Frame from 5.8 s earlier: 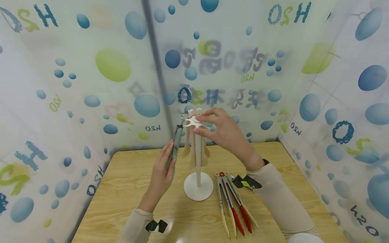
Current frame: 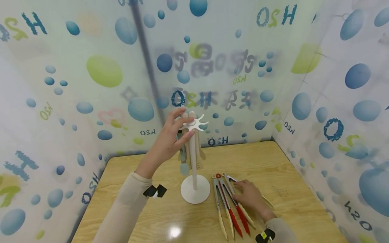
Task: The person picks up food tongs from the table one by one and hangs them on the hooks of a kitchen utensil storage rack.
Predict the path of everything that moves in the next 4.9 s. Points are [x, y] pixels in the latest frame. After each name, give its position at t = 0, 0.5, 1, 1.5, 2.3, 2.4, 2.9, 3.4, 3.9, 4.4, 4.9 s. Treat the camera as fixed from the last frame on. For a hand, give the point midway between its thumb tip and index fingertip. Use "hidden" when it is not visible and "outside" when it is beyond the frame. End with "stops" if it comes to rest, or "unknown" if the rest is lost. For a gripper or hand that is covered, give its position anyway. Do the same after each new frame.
cream-tipped steel tongs: [244, 197] [243, 193] [241, 191] [242, 191] [237, 179] [237, 175] [232, 159] [228, 152] [225, 154] [222, 156] [216, 156]
right hand: [230, 190] [231, 185] [231, 183] [231, 183] [230, 169] [230, 166] [228, 151] [225, 145] [223, 146] [219, 147] [213, 147]

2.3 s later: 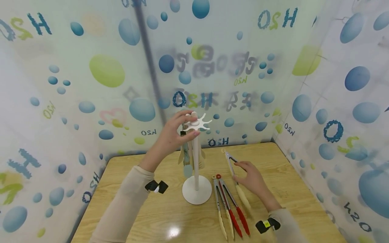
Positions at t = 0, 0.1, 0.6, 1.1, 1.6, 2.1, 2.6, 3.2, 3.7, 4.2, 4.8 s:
cream-tipped steel tongs: [238, 179] [237, 176] [233, 159] [229, 151] [226, 153] [222, 156] [217, 157] [216, 156] [212, 155] [209, 155] [213, 150]
right hand: [231, 170] [230, 167] [229, 152] [226, 146] [224, 146] [220, 147] [214, 147] [210, 146] [208, 145] [209, 146] [224, 177]

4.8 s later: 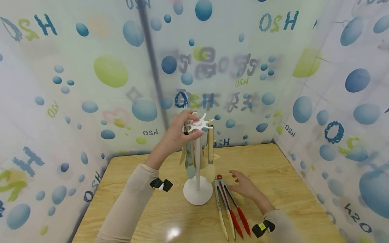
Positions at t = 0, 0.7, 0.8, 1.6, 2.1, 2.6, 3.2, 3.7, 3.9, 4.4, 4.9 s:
red-tipped steel tongs: [232, 207] [232, 206] [232, 206] [234, 206] [234, 205] [236, 200] [238, 180] [234, 167] [231, 162] [223, 157] [221, 157]
left hand: [197, 128] [198, 123] [199, 122] [196, 120] [195, 120] [196, 120] [198, 120] [196, 117] [196, 116] stops
right hand: [225, 178] [224, 193] [224, 193] [227, 194] [226, 188] [227, 182] [230, 163] [227, 153] [224, 150] [216, 147] [214, 147]

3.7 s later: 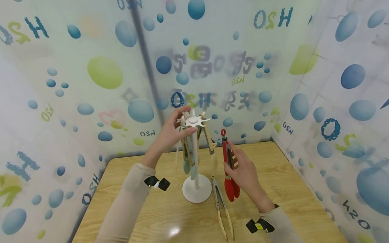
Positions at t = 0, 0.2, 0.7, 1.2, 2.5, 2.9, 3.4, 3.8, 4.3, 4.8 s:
red-tipped steel tongs: [229, 167] [225, 162] [217, 158] [215, 157] [206, 154] [204, 153] stops
right hand: [223, 152] [219, 150] [211, 147] [209, 147] [203, 145] [202, 147] [216, 166] [213, 192] stops

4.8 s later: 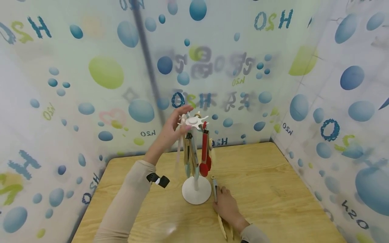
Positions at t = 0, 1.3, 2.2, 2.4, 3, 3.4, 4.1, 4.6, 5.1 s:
cream-tipped steel tongs: [220, 208] [226, 190] [217, 157] [214, 154] [210, 154] [208, 153] [206, 154] [203, 154] [202, 154]
right hand: [213, 195] [221, 174] [212, 153] [209, 151] [204, 150] [203, 149] [202, 148] [200, 150] [199, 151]

